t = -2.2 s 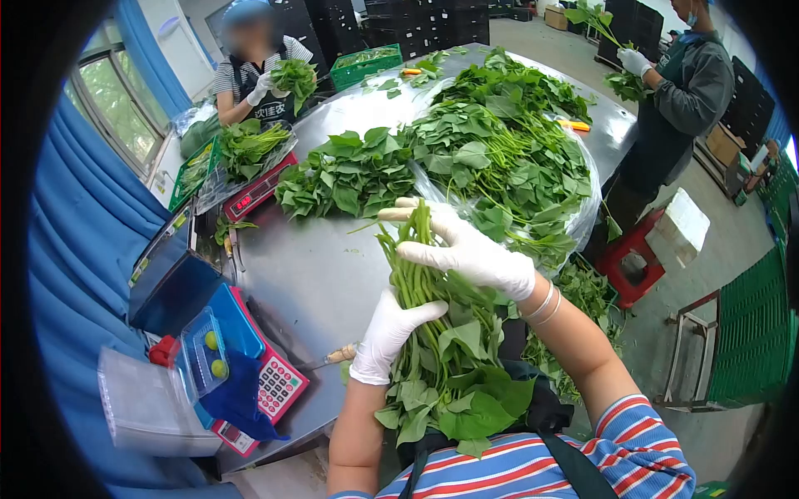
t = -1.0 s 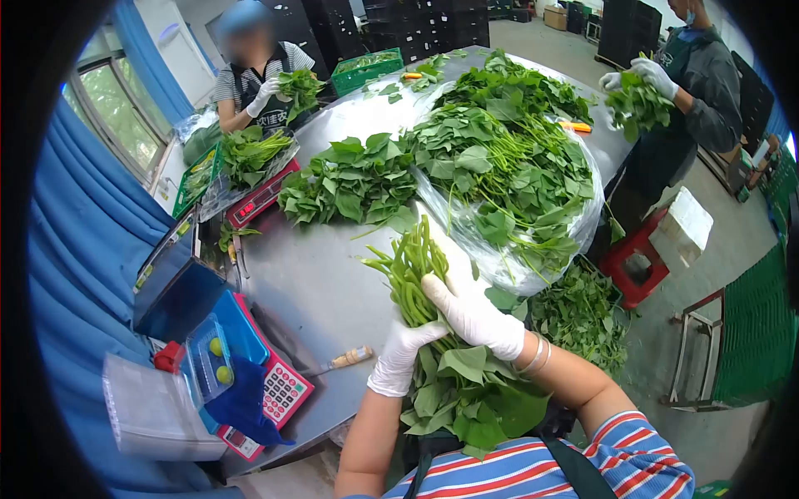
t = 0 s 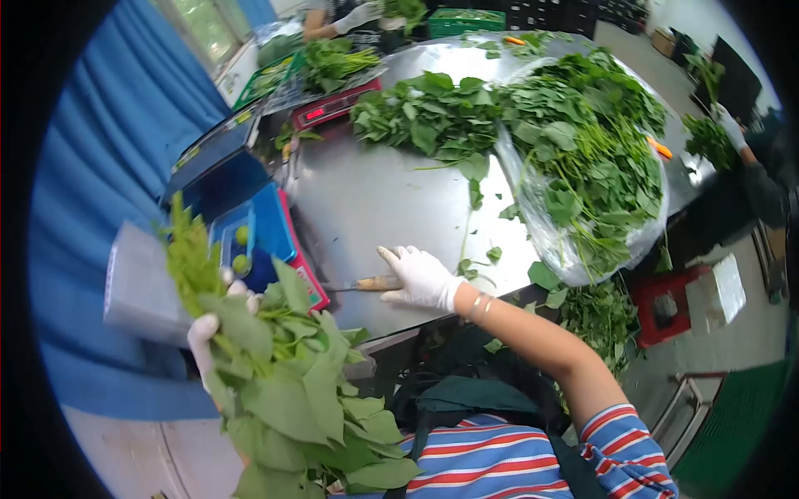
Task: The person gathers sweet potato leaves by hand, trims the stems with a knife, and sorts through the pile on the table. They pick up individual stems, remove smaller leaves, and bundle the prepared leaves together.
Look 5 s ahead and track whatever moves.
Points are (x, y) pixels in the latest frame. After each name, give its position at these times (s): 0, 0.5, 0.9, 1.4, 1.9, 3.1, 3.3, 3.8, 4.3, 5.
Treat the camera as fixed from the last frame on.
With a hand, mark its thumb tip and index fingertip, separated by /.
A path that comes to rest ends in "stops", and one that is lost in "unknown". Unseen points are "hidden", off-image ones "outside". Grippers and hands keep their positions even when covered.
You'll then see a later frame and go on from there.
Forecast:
bunch of sweet potato leaves: (272, 368) (383, 298) (526, 290) (537, 297) (558, 326) (567, 318) (554, 309) (542, 308) (382, 234) (394, 229)
curved knife with wooden handle: (350, 286) (536, 241) (664, 318) (667, 320) (676, 320) (659, 308) (681, 304) (700, 230) (668, 276) (661, 286)
left hand: (213, 324)/(226, 275) (427, 252)/(430, 209) (599, 280)/(596, 256) (613, 300)/(605, 277) (623, 318)/(623, 302) (625, 264)/(640, 273) (610, 248)/(635, 260) (621, 281)/(626, 284) (455, 197)/(455, 180) (398, 295)/(420, 294)
right hand: (387, 295)/(385, 250) (546, 269)/(546, 277) (621, 343)/(633, 333) (624, 340)/(633, 338) (637, 328)/(644, 326) (626, 325)/(635, 320) (641, 327)/(647, 325) (636, 275)/(646, 261) (635, 307)/(643, 294) (618, 320)/(628, 315)

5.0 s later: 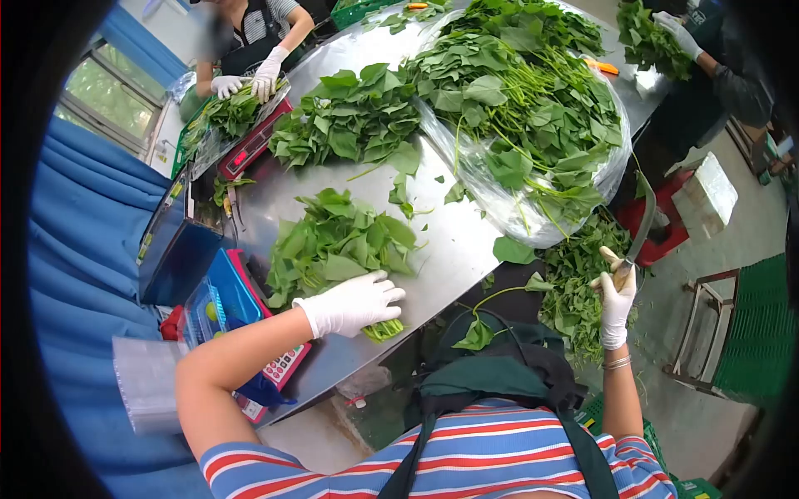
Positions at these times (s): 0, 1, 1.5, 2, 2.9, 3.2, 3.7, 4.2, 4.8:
curved knife with wooden handle: (643, 231) (612, 269) (606, 281) (614, 282) (609, 280) (611, 278) (609, 281) (614, 284) (616, 280)
bunch of sweet potato leaves: hidden (519, 53) (519, 53) (519, 53) (519, 53) (516, 48) (514, 50) (512, 39) (473, 3)
left hand: (364, 322)/(386, 315) (504, 71)/(536, 62) (523, 69)/(527, 61) (481, 80)/(519, 58) (497, 84)/(546, 75) (506, 74)/(545, 63) (505, 75)/(542, 49) (506, 61)/(540, 40) (483, 5)/outside
right hand: (605, 274)/(614, 266) (592, 294)/(598, 287) (587, 303)/(592, 297) stops

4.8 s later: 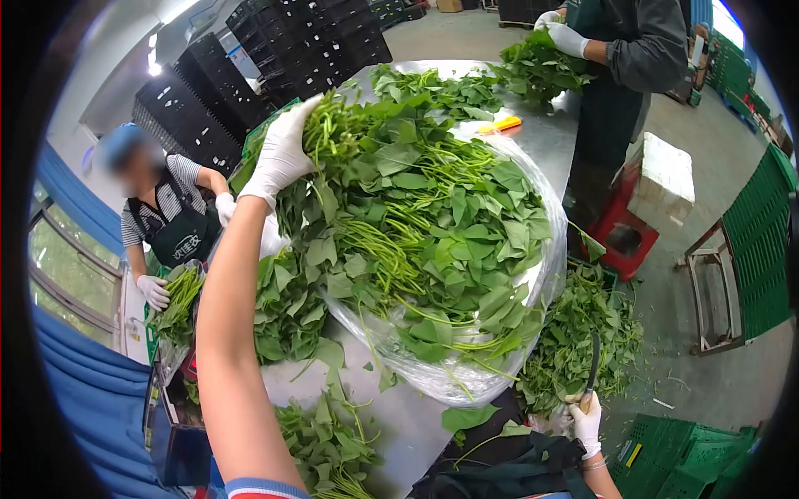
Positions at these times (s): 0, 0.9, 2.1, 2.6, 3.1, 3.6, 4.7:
curved knife with wooden handle: (594, 369) (730, 386) (593, 407) (576, 450) (574, 432) (595, 440) (595, 419)
bunch of sweet potato leaves: (306, 168) outside outside outside outside outside outside
left hand: (324, 155)/(322, 98) outside/(449, 401) (526, 479)/(536, 441) (538, 474)/(549, 440) (547, 476)/(557, 445) (544, 457)/(553, 435) outside/(606, 458)
right hand: (572, 407)/(579, 400) outside/(652, 408) (611, 443)/(618, 424) (601, 472)/(608, 459) (598, 452)/(608, 437) (617, 466)/(625, 452) (598, 434)/(601, 423)

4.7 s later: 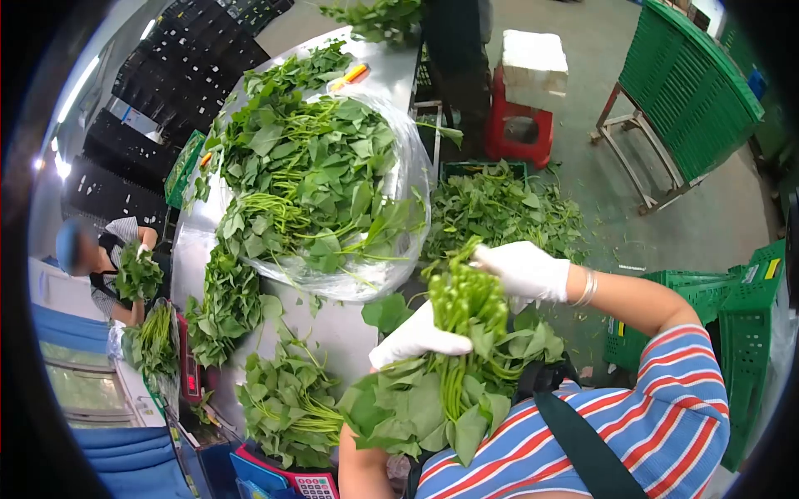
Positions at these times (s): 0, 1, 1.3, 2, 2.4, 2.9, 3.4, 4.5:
curved knife with wooden handle: (472, 259) (493, 227) (492, 249) (490, 269) (475, 277) (481, 278) (484, 284) (396, 287)
bunch of sweet potato leaves: (449, 374) (175, 331) (145, 370) (273, 396) (270, 394) (270, 393) (286, 391) (306, 381)
left hand: (469, 349)/(487, 285) (116, 345)/(112, 332) (190, 387)/(183, 364) (318, 412)/(320, 392) (324, 393)/(330, 382) (338, 378)/(338, 348) (314, 375)/(295, 347) (354, 417)/(345, 406)
right hand: (482, 273)/(485, 263) (513, 251)/(523, 249) (501, 267)/(508, 263) (501, 283)/(504, 277) (485, 289)/(487, 282) (493, 294)/(496, 287) (496, 300)/(500, 292) (421, 319)/(421, 317)

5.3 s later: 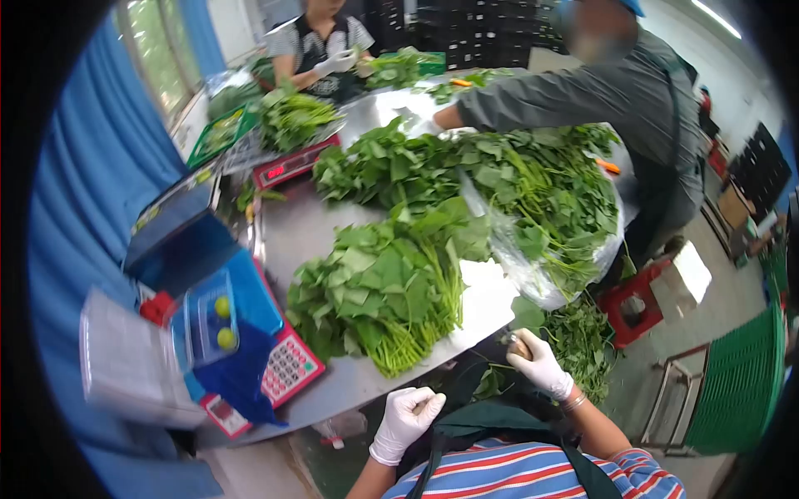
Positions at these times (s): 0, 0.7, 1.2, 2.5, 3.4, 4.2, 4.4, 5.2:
curved knife with wooden handle: (512, 337) (590, 323) (594, 328) (588, 327) (590, 328) (588, 322) (586, 320) (660, 259)
smaller bunch of sweet potato leaves: hidden (500, 170) (500, 170) (494, 167) (501, 179) (487, 148) (484, 132) (560, 297)
left hand: (448, 402)/(431, 411) (532, 240)/(535, 237) (517, 168)/(533, 169) (503, 167)/(520, 168) (517, 187)/(531, 185) (518, 141)/(532, 134) (524, 122)/(535, 108) (601, 270)/(606, 247)
right hand: (510, 357)/(509, 343) (573, 345)/(574, 338) (580, 347)/(580, 342) (574, 348)/(574, 343) (575, 350)/(575, 345) (573, 347)/(574, 343) (572, 346)/(572, 342) (635, 290)/(639, 271)

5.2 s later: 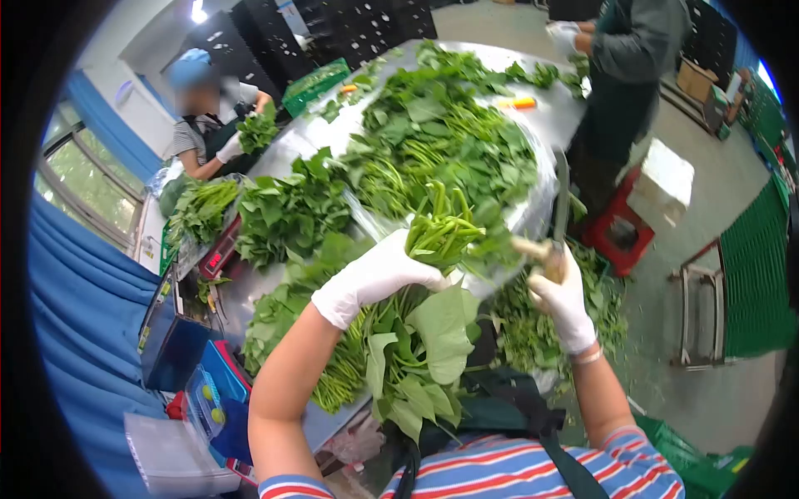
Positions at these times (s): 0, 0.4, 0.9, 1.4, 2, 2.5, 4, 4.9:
curved knife with wooden handle: (561, 218) (529, 240) (560, 298) (540, 277) (556, 305) (577, 312) (563, 336) (566, 333)
smaller bunch of sweet potato leaves: (422, 318) (477, 385) (470, 377) (463, 371) (487, 344) (509, 344) (332, 303) (337, 297)
left hand: (438, 286)/(454, 244) (514, 358)/(527, 353) (493, 328)/(509, 330) (487, 335)/(499, 332) (524, 301)/(527, 286) (555, 314)/(551, 303) (358, 343)/(377, 330) (366, 317)/(364, 283)
right hand: (527, 277)/(535, 244) (509, 309)/(518, 273) (529, 331)/(544, 319) (518, 319)/(529, 302) (571, 344)/(576, 330) (579, 330)/(583, 326) (560, 361)/(564, 365) (560, 356)/(563, 358)

